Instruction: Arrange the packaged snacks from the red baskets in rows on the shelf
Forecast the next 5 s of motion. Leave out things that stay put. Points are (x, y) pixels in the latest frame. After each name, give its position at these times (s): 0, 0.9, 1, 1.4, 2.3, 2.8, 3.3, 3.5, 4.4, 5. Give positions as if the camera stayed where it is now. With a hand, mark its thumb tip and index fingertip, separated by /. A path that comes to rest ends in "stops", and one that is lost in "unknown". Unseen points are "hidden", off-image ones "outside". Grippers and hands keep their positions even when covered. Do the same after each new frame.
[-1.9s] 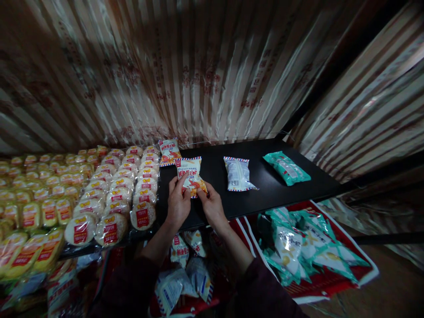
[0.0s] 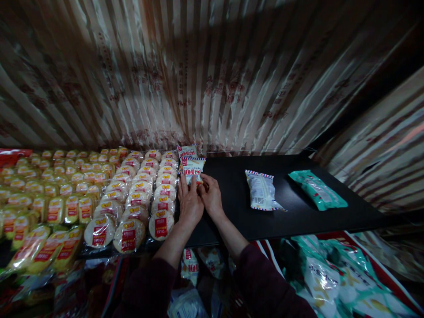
white and orange snack packet with striped edges: hidden hidden hidden hidden hidden hidden (229, 263) (231, 268) (260, 280) (249, 239)
left hand: (197, 191)/(195, 178) (195, 193)/(193, 178) (194, 192)/(192, 178) (193, 192)/(191, 177) (215, 224)/(226, 213) (237, 281)/(249, 259) (231, 279)/(225, 249) (235, 280)/(229, 249) (245, 256)/(242, 234) (250, 255)/(237, 229)
right hand: (202, 186)/(200, 176) (200, 185)/(197, 175) (200, 184)/(197, 174) (199, 183)/(196, 173) (222, 215)/(214, 205) (246, 257)/(236, 249) unknown

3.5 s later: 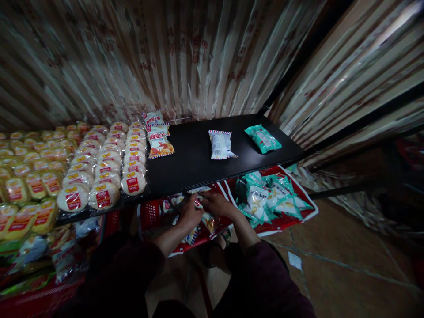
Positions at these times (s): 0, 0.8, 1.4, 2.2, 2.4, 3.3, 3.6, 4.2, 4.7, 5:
white and orange snack packet with striped edges: (198, 204) (211, 200) (206, 178) (192, 164) (186, 160) (188, 157) (188, 157) (182, 161) stops
left hand: (200, 209)/(198, 193) (201, 188)/(201, 176) (203, 185)/(198, 174) (186, 172)/(185, 166) (182, 169)/(180, 164) (175, 164)/(166, 155) (182, 168)/(178, 159) (180, 166)/(182, 160) (180, 164)/(181, 160) (177, 163)/(183, 161)
right hand: (201, 198)/(197, 196) (224, 177)/(212, 180) (216, 163)/(213, 165) (214, 164)/(207, 157) (202, 172)/(200, 163) (201, 171)/(201, 161) (201, 171)/(201, 161) (180, 191)/(183, 169) (185, 187)/(184, 171) (198, 174)/(201, 160)

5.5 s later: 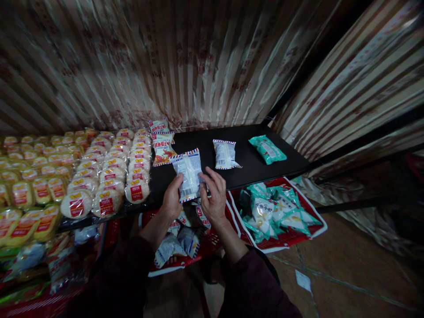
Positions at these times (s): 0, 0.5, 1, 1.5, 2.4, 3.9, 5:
white and orange snack packet with striped edges: (188, 175) (189, 175) (190, 173) (191, 176) (195, 169) (167, 159) (167, 160)
left hand: (182, 174)/(189, 172) (183, 174)/(191, 171) (182, 171)/(191, 170) (185, 176)/(184, 173) (189, 181)/(184, 171) (171, 175)/(164, 160) (172, 175)/(164, 160)
right hand: (204, 186)/(198, 175) (205, 188)/(199, 175) (198, 191)/(199, 172) (184, 214)/(202, 172) (211, 183)/(205, 170) (179, 170)/(178, 167) (178, 171)/(177, 162)

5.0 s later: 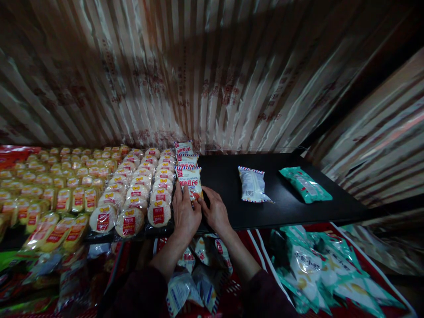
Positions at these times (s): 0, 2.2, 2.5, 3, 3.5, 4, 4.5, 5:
white and orange snack packet with striped edges: hidden (217, 265) (224, 272) (241, 252) (240, 237) (236, 213) (229, 215) (230, 226)
right hand: (201, 198)/(200, 187) (222, 269)/(207, 244) (233, 258)/(220, 245) (258, 235)/(238, 228) (254, 227)/(241, 214) (252, 221)/(250, 212) (246, 230)/(247, 219) (254, 226)/(229, 208)

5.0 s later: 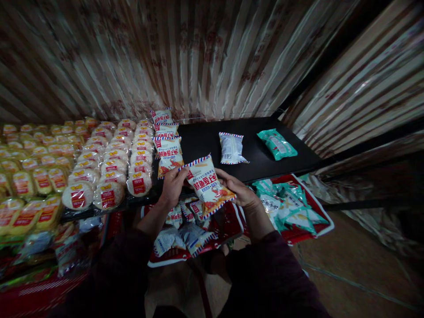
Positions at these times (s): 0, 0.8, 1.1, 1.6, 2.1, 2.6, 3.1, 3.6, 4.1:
white and orange snack packet with striped edges: (209, 185) (211, 169) (210, 168) (214, 167) (213, 167) (205, 171) (202, 173) (201, 172) (202, 169)
left hand: (190, 167)/(190, 175) (203, 180)/(190, 157) (200, 180)/(203, 167) (203, 180)/(203, 166) (202, 177)/(202, 167) (208, 179)/(204, 168) (199, 177)/(200, 169) (197, 177)/(199, 169) (195, 173)/(198, 163)
right hand: (228, 182)/(209, 171) (220, 173)/(214, 162) (222, 173)/(216, 160) (231, 168)/(220, 158) (224, 172)/(219, 159) (212, 179)/(213, 160) (215, 174)/(213, 161) (214, 173)/(214, 165) (219, 173)/(214, 167)

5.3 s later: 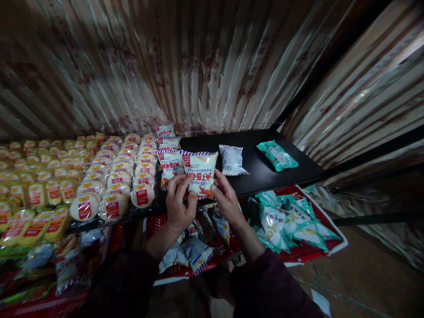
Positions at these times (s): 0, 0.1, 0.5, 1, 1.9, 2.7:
white and orange snack packet with striped edges: (200, 173) (198, 173) (185, 172) (176, 172) stops
left hand: (190, 191)/(194, 177) (187, 190)/(192, 177) (176, 188)/(181, 176) (171, 187)/(175, 177) (175, 187)/(177, 176) (177, 186)/(178, 178)
right hand: (212, 186)/(212, 168) (210, 185)/(208, 168) (192, 188)/(194, 170) (184, 186)/(182, 174) (182, 188)/(186, 170) (185, 184)/(185, 168)

